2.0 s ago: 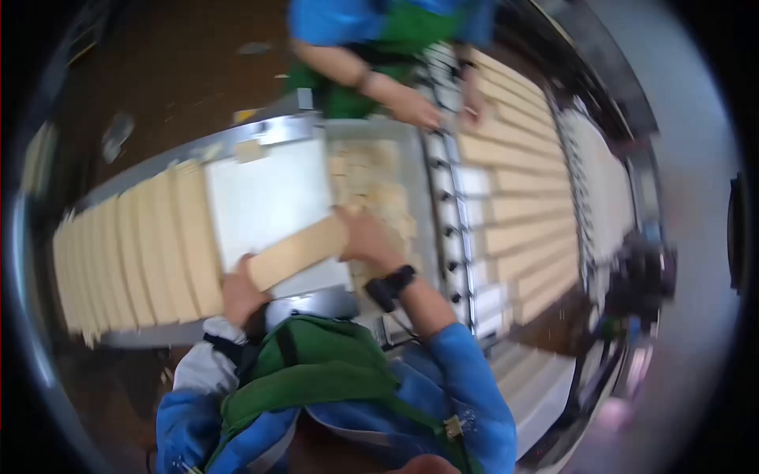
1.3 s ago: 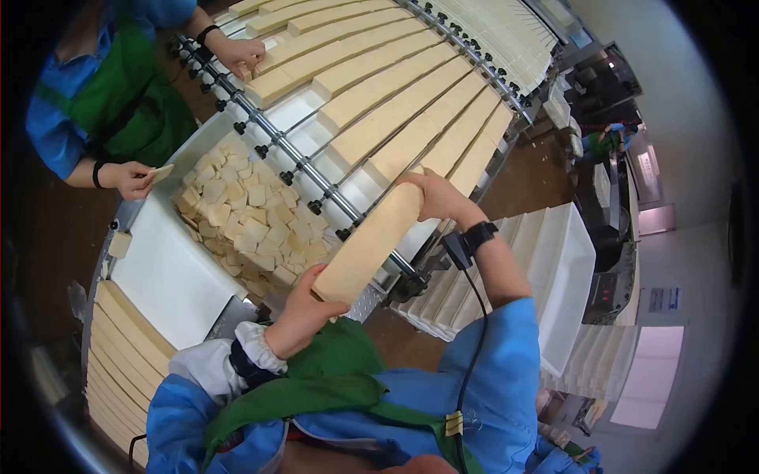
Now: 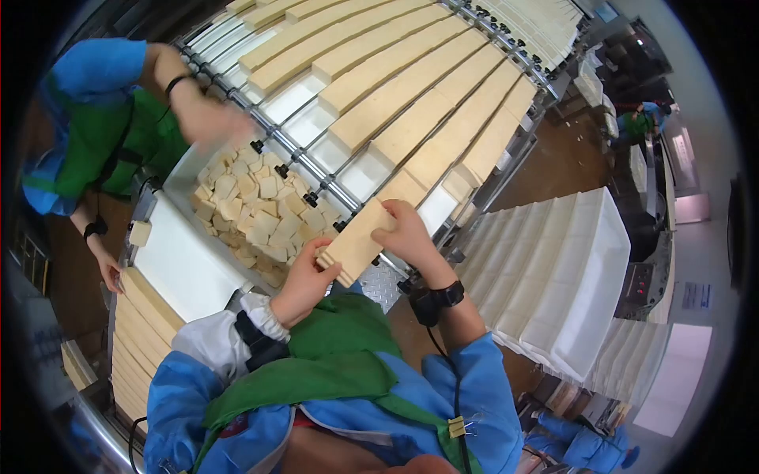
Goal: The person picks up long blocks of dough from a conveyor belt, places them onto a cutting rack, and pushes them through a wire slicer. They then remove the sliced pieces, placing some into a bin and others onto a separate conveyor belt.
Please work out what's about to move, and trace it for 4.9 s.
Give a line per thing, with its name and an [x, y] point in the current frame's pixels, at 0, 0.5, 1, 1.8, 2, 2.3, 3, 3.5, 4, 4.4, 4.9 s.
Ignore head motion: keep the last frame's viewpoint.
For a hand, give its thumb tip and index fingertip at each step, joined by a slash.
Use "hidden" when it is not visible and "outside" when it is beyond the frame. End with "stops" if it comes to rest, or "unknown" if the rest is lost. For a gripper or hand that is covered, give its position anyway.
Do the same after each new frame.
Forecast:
long dough block: [370, 233] [437, 223] [437, 217] [459, 190] [471, 148] stops
long dough block: hidden hidden hidden hidden hidden [154, 291] [123, 331] [131, 330] [158, 286] [188, 272] [251, 116]
small square dough offcut: hidden hidden hidden hidden [431, 221] [320, 234] hidden hidden hidden hidden hidden
left hand: [340, 264]/[332, 241] [427, 245]/[416, 222] [424, 244]/[416, 215] [440, 214]/[434, 207] [427, 229]/[424, 218] [308, 245]/[300, 229] [207, 353]/[187, 351] [191, 353]/[180, 343] [200, 330]/[175, 317] [204, 316]/[183, 301] [218, 163]/[194, 141]
right hand: [377, 231]/[384, 206] [451, 195]/[456, 194] [434, 184]/[453, 194] [469, 205]/[477, 197] [442, 216]/[439, 212] [425, 206]/[430, 200] [139, 297]/[127, 284] [132, 298]/[121, 282] [154, 240]/[158, 206] [223, 244]/[205, 221] [294, 100]/[286, 65]

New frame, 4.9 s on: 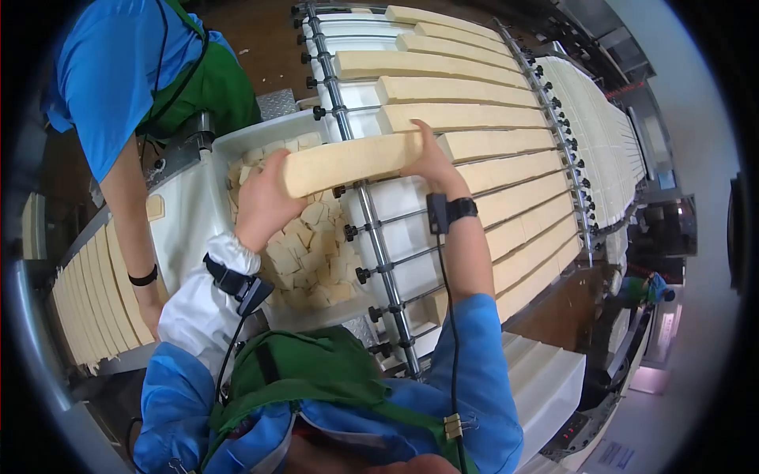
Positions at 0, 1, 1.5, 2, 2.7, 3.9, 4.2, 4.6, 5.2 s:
long dough block: [353, 162] [363, 157] [438, 151] stops
long dough block: hidden [136, 277] [136, 277] [136, 277] [140, 279] [205, 287] [297, 287] [383, 291] [404, 284]
left hand: [299, 198]/[285, 154] [311, 167]/[309, 153] [280, 231]/[268, 208] [200, 293]/[185, 278] [165, 337]/[151, 320] [186, 319]/[169, 293] [246, 324]/[230, 285] [348, 353]/[342, 310] [370, 313]/[355, 281]
right hand: [399, 170]/[411, 126] [330, 166]/[366, 129] [395, 203]/[436, 172] [387, 190]/[434, 169] [122, 245]/[118, 220] [237, 286]/[228, 256] [347, 295]/[347, 265] [435, 288]/[431, 257] [402, 312]/[420, 302]

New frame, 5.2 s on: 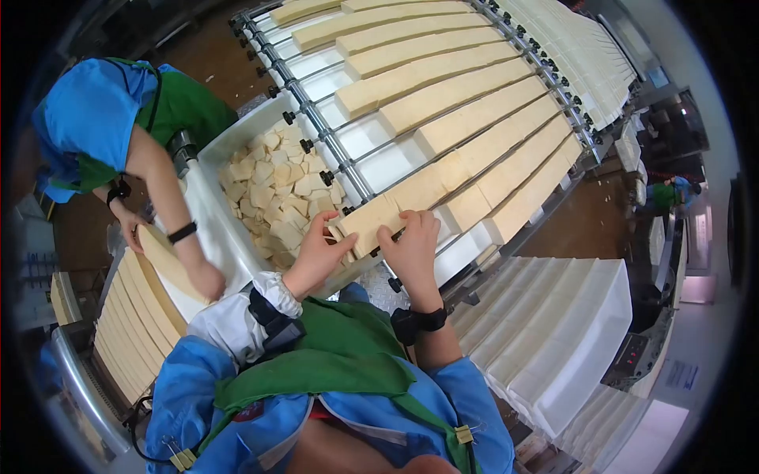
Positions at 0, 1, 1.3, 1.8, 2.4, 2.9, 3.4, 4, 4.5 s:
long dough block: [393, 210] [444, 170] stops
long dough block: hidden [158, 287] [158, 287] [158, 287] [158, 288] [166, 280] [196, 272] [408, 287] [450, 282]
left hand: [355, 238]/[338, 214] [270, 216]/[255, 185] [251, 239]/[232, 211] [207, 316]/[191, 309] [190, 334]/[180, 321] [191, 319]/[178, 307] [200, 309]/[182, 291] [356, 346]/[360, 300] [419, 341]/[417, 294]
right hand: [387, 229]/[404, 216] [390, 167]/[420, 131] [389, 157]/[426, 129] [254, 185]/[252, 147] [142, 263]/[135, 244] [144, 243]/[147, 219] [220, 249]/[204, 223] [464, 266]/[455, 232] [491, 250]/[481, 226]

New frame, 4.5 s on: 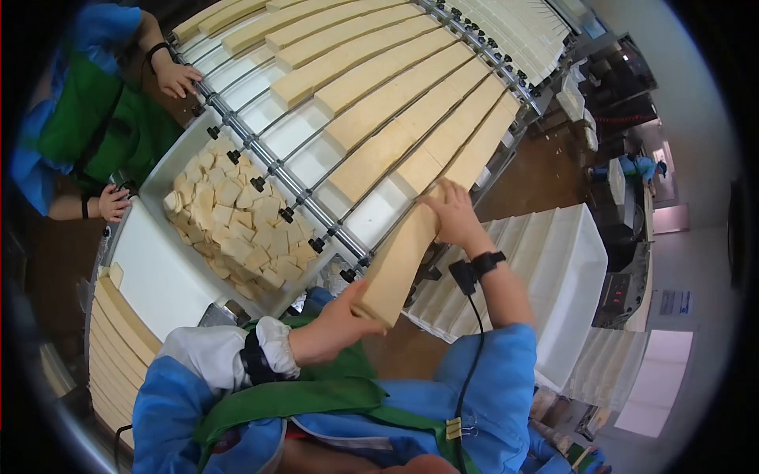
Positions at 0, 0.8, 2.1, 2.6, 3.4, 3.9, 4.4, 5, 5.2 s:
long dough block: [403, 261] [402, 256] [434, 182] stops
long dough block: hidden hidden [125, 336] [125, 336] [126, 336] [146, 299] [185, 234] [260, 129] [262, 128]
left hand: [381, 327]/[369, 280] [365, 294]/[354, 269] [181, 299]/[163, 277] [174, 367]/[157, 364] [160, 366]/[154, 357] [172, 348]/[149, 332] [177, 288]/[153, 268] [232, 157]/[199, 138] [229, 154]/[201, 148]
right hand: [440, 220]/[423, 198] [385, 283]/[403, 247] [367, 198]/[397, 152] [128, 305]/[114, 286] [103, 307]/[97, 287] [155, 277]/[141, 231] [224, 200]/[206, 178] [312, 117]/[309, 92] [274, 139]/[283, 123]

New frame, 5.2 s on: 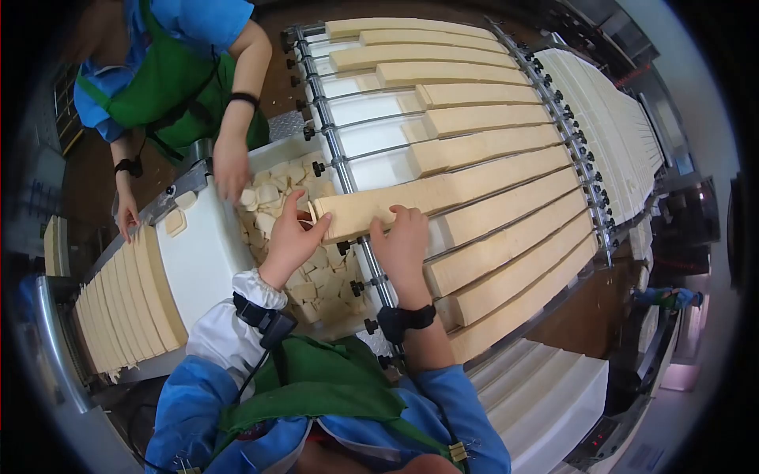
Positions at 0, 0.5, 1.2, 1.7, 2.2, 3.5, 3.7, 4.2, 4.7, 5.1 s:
long dough block: [372, 209] [353, 215] [420, 197] stops
long dough block: hidden hidden [153, 295] [153, 295] [153, 295] [175, 286] [186, 283] [225, 267] [347, 174] [363, 166]
small square dough offcut: [310, 214] [296, 226] [402, 246] [332, 262] hidden hidden hidden hidden hidden hidden
left hand: [329, 218]/[302, 191] [301, 236]/[290, 209] [401, 250]/[404, 241] [290, 255]/[267, 232] [180, 341]/[161, 334] [181, 337]/[162, 311] [187, 332]/[165, 303] [207, 308]/[191, 284] [291, 206]/[277, 163] [309, 178]/[283, 153]
right hand: [379, 223]/[393, 210] [345, 223]/[373, 192] [434, 253]/[460, 228] [418, 280]/[432, 260] [187, 294]/[177, 272] [169, 235]/[181, 212] [189, 252]/[215, 220] [260, 245]/[249, 226] [393, 156]/[403, 140] [360, 176]/[379, 170]

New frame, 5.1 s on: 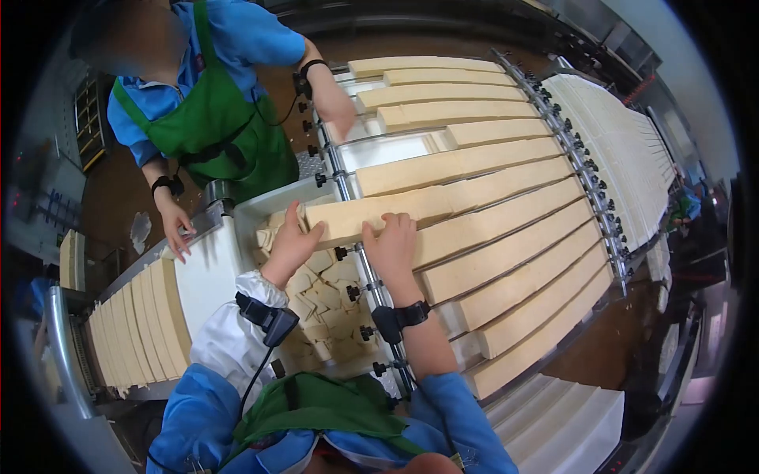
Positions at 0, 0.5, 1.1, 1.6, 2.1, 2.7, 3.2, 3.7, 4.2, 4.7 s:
long dough block: [370, 214] [353, 220] [414, 225] stops
small square dough offcut: [301, 219] [294, 230] [407, 378] [434, 374] [340, 377] [273, 370] [281, 370] [280, 371] [273, 361] [277, 367]
short dough block: hidden [329, 225] [448, 368] [470, 365] stops
left hand: [318, 226]/[294, 200] [292, 237]/[286, 215] [403, 380]/[407, 379] [433, 372]/[437, 372] [329, 376]/[341, 360] [263, 375]/[275, 367] [277, 375]/[277, 371] [279, 373]/[280, 372] [272, 374]/[270, 344] [271, 376]/[273, 354]
right hand: [366, 225]/[386, 218] [343, 225]/[362, 209] [465, 366]/[476, 347] [469, 369]/[487, 360] [339, 397]/[344, 383] [273, 376]/[275, 356] [283, 375]/[289, 365] [308, 354]/[311, 341] [275, 375]/[270, 355] [288, 373]/[282, 360]

